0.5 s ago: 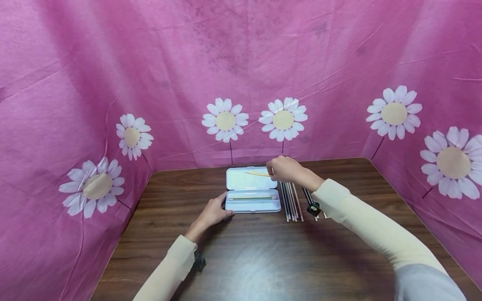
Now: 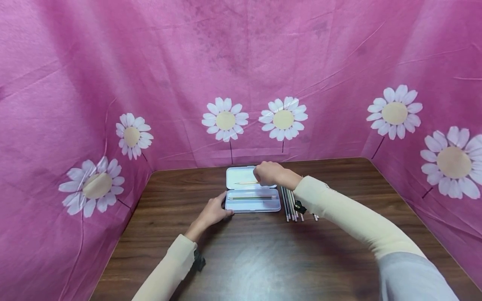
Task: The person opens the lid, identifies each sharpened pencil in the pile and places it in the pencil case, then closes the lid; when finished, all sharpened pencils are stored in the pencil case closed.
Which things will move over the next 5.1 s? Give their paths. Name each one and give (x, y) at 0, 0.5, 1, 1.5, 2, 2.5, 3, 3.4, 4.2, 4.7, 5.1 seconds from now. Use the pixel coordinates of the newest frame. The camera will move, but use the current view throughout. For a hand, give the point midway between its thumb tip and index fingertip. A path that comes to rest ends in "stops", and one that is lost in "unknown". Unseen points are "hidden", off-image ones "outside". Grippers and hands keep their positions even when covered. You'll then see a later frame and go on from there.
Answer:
yellow sharpened pencil: (256, 183) (254, 192) (252, 194) stops
right hand: (266, 184) (261, 191) (257, 193) (257, 194) (264, 188) (285, 180) (300, 189) stops

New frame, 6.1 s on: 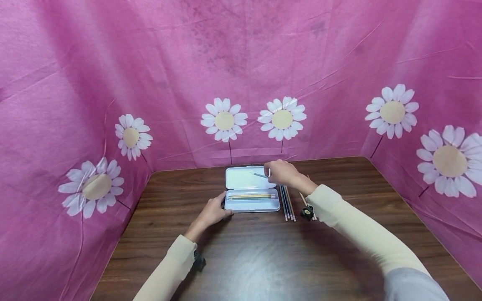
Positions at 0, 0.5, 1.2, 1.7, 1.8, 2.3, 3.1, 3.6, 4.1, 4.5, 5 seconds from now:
gray-blue sharpened pencil: (274, 179) (258, 182) (251, 190) stops
right hand: (274, 179) (258, 185) (252, 192) (250, 193) (251, 194) (252, 193) (283, 181) (292, 193) (299, 193) (296, 193) (296, 196)

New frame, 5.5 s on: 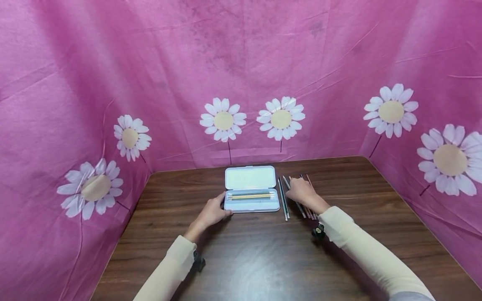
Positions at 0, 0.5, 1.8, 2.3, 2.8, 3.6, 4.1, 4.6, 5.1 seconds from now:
teal sharpened pencil: (294, 196) (284, 185) (250, 193) stops
right hand: (297, 194) (289, 187) (256, 192) (255, 194) (257, 192) (286, 187) (290, 194) (293, 192) (295, 190)

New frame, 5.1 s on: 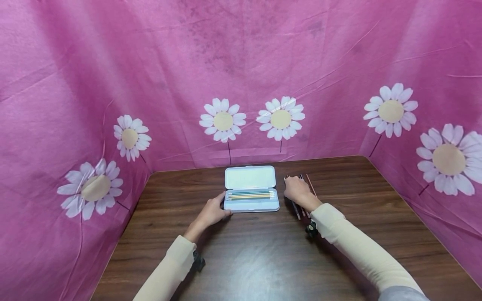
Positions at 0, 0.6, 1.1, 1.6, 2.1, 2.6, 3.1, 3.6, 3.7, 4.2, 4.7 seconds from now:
green sharpened pencils: (292, 199) (290, 188) (274, 179) (257, 183) (251, 191) (250, 195) stops
right hand: (295, 190) (293, 185) (277, 180) (259, 183) (254, 187) (253, 194) (253, 195) (254, 176) (254, 172) (251, 172) (247, 171)

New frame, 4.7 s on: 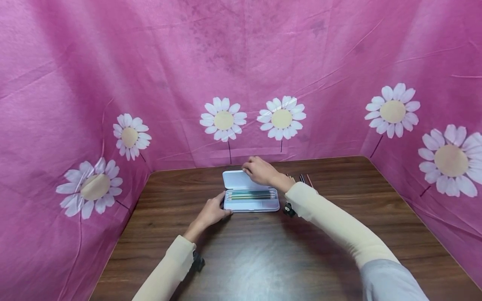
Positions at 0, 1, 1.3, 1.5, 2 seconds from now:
right hand: (248, 171) (247, 207) (247, 211) stops

